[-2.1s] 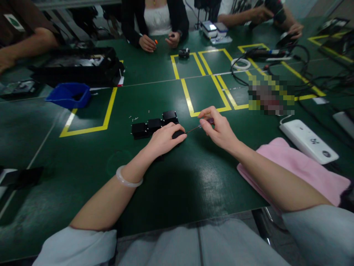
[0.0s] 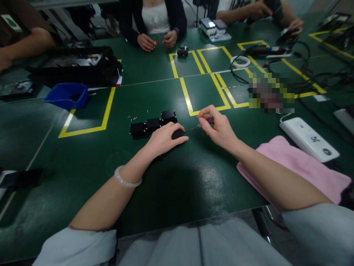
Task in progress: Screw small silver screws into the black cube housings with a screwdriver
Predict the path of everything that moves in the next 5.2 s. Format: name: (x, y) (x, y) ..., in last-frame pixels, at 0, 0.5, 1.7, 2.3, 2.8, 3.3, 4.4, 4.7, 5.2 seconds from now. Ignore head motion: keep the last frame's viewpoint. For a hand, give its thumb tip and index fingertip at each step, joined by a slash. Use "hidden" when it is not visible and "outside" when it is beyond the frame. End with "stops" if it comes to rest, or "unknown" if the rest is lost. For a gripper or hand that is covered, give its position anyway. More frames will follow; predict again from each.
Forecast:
small screwdriver with purple handle: (200, 126) (200, 125) (201, 125) (202, 124) (200, 126) (198, 128) (197, 128) (198, 126) (212, 114)
left hand: (188, 138)/(185, 133) (189, 141)/(185, 132) (184, 145)/(183, 133) (183, 144)/(183, 133) (182, 144)/(184, 134) (183, 144)/(184, 132) (183, 132)/(184, 128) (185, 130)/(184, 128) (177, 123)/(174, 125)
right hand: (198, 120)/(200, 120) (200, 119)/(201, 118) (201, 119)/(201, 118) (201, 118)/(202, 117) (199, 122)/(199, 118) (198, 125)/(197, 119) (196, 124)/(194, 121) (198, 123)/(197, 120) (209, 106)/(212, 108)

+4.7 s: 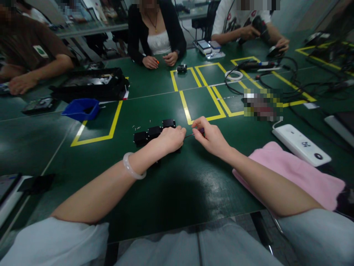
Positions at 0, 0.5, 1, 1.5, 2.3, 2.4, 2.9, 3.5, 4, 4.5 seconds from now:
small screwdriver with purple handle: (194, 134) (206, 123) (200, 126) (197, 119) (202, 125) (202, 126) (204, 122) (205, 115) (204, 117) (201, 122)
left hand: (183, 138)/(183, 136) (176, 132)/(173, 133) (139, 129)/(137, 129) (142, 126)/(142, 125) (173, 146)/(177, 138) (173, 146)/(177, 138) (178, 147)/(178, 134) (174, 147)/(182, 141) (178, 150)/(180, 140) (167, 152)/(180, 143)
right hand: (194, 131)/(193, 128) (204, 117)/(206, 118) (201, 119)/(204, 120) (199, 114)/(198, 116) (201, 121)/(199, 123) (202, 120)/(199, 123) (205, 115)/(203, 119) (210, 106)/(209, 110) (209, 108)/(208, 112) (203, 112)/(202, 117)

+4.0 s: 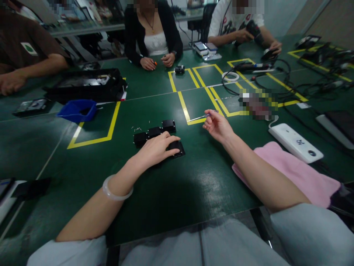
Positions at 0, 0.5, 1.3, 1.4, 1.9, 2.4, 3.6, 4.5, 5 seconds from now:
small screwdriver with purple handle: (204, 117) (201, 122) (200, 125) (201, 124) (202, 125) (200, 124) (193, 132) (190, 133) (190, 136)
left hand: (179, 150)/(180, 140) (168, 152)/(181, 143) (183, 150)/(181, 141) stops
right hand: (209, 108)/(207, 112) (203, 112)/(202, 117) (209, 107)/(202, 118) (209, 107)/(202, 119) (210, 108)/(205, 120) (212, 103)/(205, 119) (188, 123)/(192, 132) (185, 128)/(187, 129) (187, 129)/(191, 129)

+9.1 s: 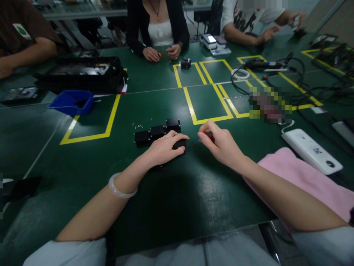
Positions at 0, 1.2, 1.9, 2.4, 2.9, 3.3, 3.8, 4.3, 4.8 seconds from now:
right hand: (199, 134)/(200, 136) (202, 135)/(203, 135) (201, 136)/(204, 139) (202, 136)/(202, 138) (202, 135)/(202, 137) (202, 136)/(203, 138) (202, 135)/(204, 138) (205, 131)/(205, 134) (204, 129)/(206, 130)

